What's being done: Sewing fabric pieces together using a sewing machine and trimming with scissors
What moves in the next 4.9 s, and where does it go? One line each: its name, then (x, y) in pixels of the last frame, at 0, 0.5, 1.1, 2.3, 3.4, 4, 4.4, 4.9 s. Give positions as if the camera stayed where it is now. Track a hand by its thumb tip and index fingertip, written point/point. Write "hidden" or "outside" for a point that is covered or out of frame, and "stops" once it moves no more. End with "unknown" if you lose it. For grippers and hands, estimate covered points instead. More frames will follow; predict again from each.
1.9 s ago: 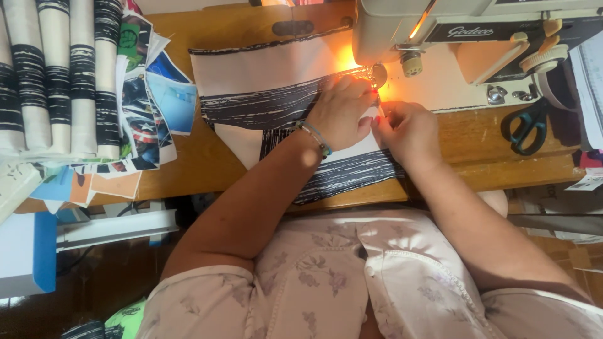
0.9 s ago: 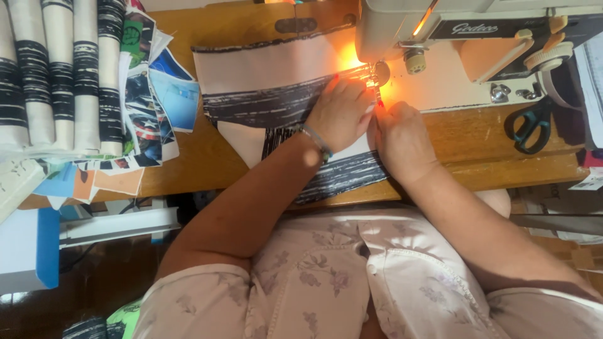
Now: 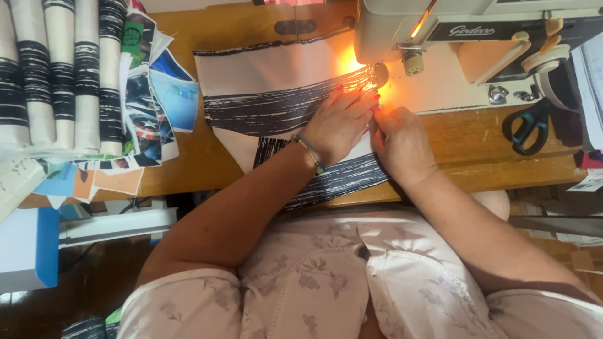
black and white striped fabric piece: (295, 120) (291, 119) (289, 113) (288, 101) (285, 92) stops
left hand: (369, 130)/(373, 115) (364, 130)/(371, 113) (359, 132)/(367, 113) (357, 122)/(361, 102) (355, 109)/(367, 84) (354, 105)/(369, 91) (358, 114)/(366, 97) (364, 109)/(367, 98)
right hand: (375, 124)/(375, 120) (374, 130)/(373, 117) (374, 129)/(373, 117) (374, 114)/(377, 115) (382, 103)/(384, 107) (383, 91)/(393, 108) (385, 94)/(388, 94) (381, 103)/(388, 97)

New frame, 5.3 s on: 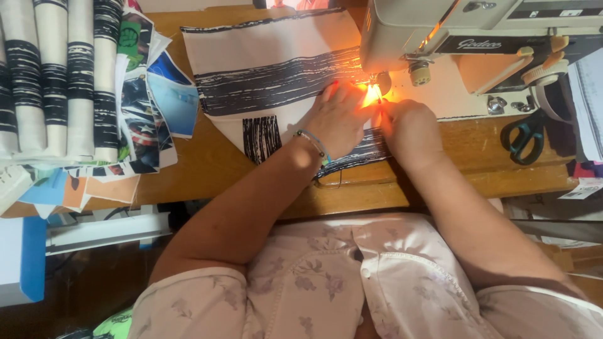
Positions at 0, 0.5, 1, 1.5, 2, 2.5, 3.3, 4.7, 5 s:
left hand: (366, 123)/(374, 110) (359, 129)/(368, 117) (358, 128)/(369, 118) (359, 127)/(370, 112) (360, 127)/(369, 109) (360, 120)/(370, 106) (362, 122)/(372, 104) (363, 129)/(377, 114) (361, 132)/(371, 123)
right hand: (381, 113)/(389, 123) (372, 114)/(384, 121) (372, 115)/(383, 121) (370, 112)/(383, 118) (370, 104)/(382, 111) (387, 103)/(390, 105) (389, 103)/(389, 105) (386, 120)/(387, 113) (383, 125)/(379, 117)

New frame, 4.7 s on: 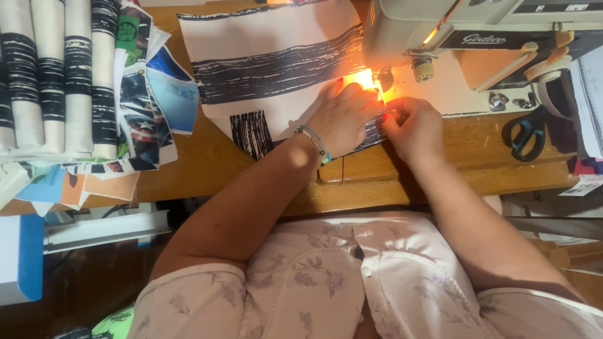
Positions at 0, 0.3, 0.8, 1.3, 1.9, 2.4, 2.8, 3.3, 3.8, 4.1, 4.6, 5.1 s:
black and white striped fabric piece: (283, 85) (283, 85) (282, 86) (283, 85) (284, 81) (286, 74) (286, 68) (286, 66) (285, 65) (284, 64) (284, 69) (286, 72)
left hand: (365, 126)/(379, 111) (363, 130)/(373, 120) (361, 132)/(371, 125) (358, 134)/(374, 123) (356, 133)/(380, 109) (356, 125)/(376, 102) (353, 115)/(373, 96) (353, 113)/(368, 101) (353, 112)/(366, 103) (357, 111)/(371, 104) (381, 97)/(383, 96) (390, 113)/(394, 103)
right hand: (388, 117)/(388, 110) (385, 122)/(381, 114) (383, 128)/(380, 118) (382, 131)/(378, 120) (384, 128)/(378, 116) (385, 122)/(380, 115) (381, 117)/(382, 114) (377, 107)/(383, 109) (377, 103)/(381, 103) (386, 101)/(391, 92) (389, 108)/(397, 101) (409, 106)/(409, 106)

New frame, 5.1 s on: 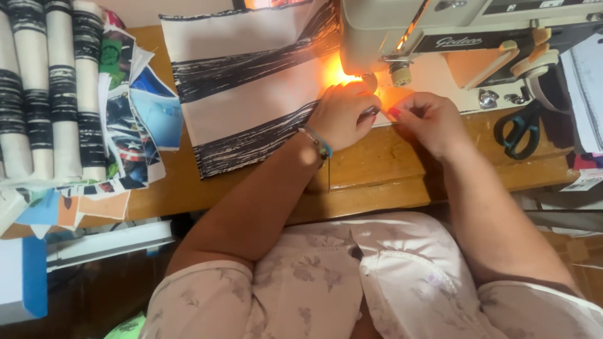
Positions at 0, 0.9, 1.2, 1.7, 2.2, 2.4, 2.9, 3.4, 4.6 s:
black and white striped fabric piece: (264, 87) (251, 96) (251, 99) (254, 96) (251, 97) (254, 99) (266, 104) stops
black and teal scissors: (522, 122) (517, 134) (517, 154) (436, 141) (407, 121) (466, 158) (538, 136) (533, 121) (533, 121)
left hand: (373, 119)/(376, 110) (355, 104)/(361, 111) (352, 102)/(351, 107) (358, 100)/(353, 105) (361, 102)/(355, 107) (353, 93)/(345, 101) (340, 131)/(328, 146) (186, 257)/(188, 263) (270, 231)/(287, 218)
right hand: (392, 112)/(393, 111) (517, 163)/(540, 144) (527, 194)/(555, 162) (456, 173)/(467, 132) (432, 145)/(438, 120) (485, 186)/(492, 152) (535, 161)/(544, 148) (437, 227)/(430, 213) (464, 244)/(444, 231)

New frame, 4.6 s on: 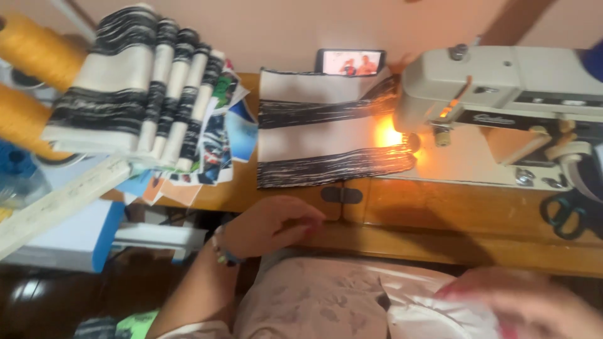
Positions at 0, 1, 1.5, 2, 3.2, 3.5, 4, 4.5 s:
left hand: (308, 230)/(323, 224) (417, 157)/(416, 159) (410, 155)/(404, 158) (410, 153)/(406, 158) (410, 156)/(415, 153) (411, 157)/(408, 159) (413, 155)/(410, 159) (409, 155)/(406, 161)
right hand: (482, 295)/(464, 281) (413, 168)/(420, 167) (414, 163)/(417, 165) (418, 162)/(419, 164) (417, 166)/(417, 162) (416, 166)/(418, 162) (416, 167)/(417, 167) (415, 167)/(417, 169)

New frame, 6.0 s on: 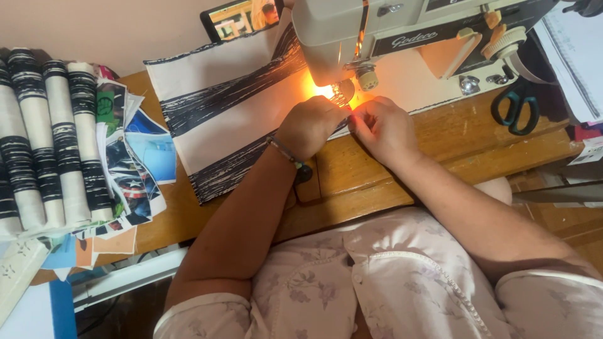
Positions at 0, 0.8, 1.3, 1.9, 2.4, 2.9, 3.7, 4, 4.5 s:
left hand: (342, 120)/(339, 123) (341, 118)/(335, 122) (344, 120)/(340, 125) (344, 119)/(344, 121) (344, 118)/(340, 122) (342, 116)/(338, 118) (345, 108)/(346, 108) stops
right hand: (356, 118)/(358, 122) (355, 119)/(358, 124) (356, 120)/(359, 123) (354, 119)/(360, 123) (357, 119)/(360, 123) (356, 118)/(359, 122) (350, 112)/(353, 105) stops

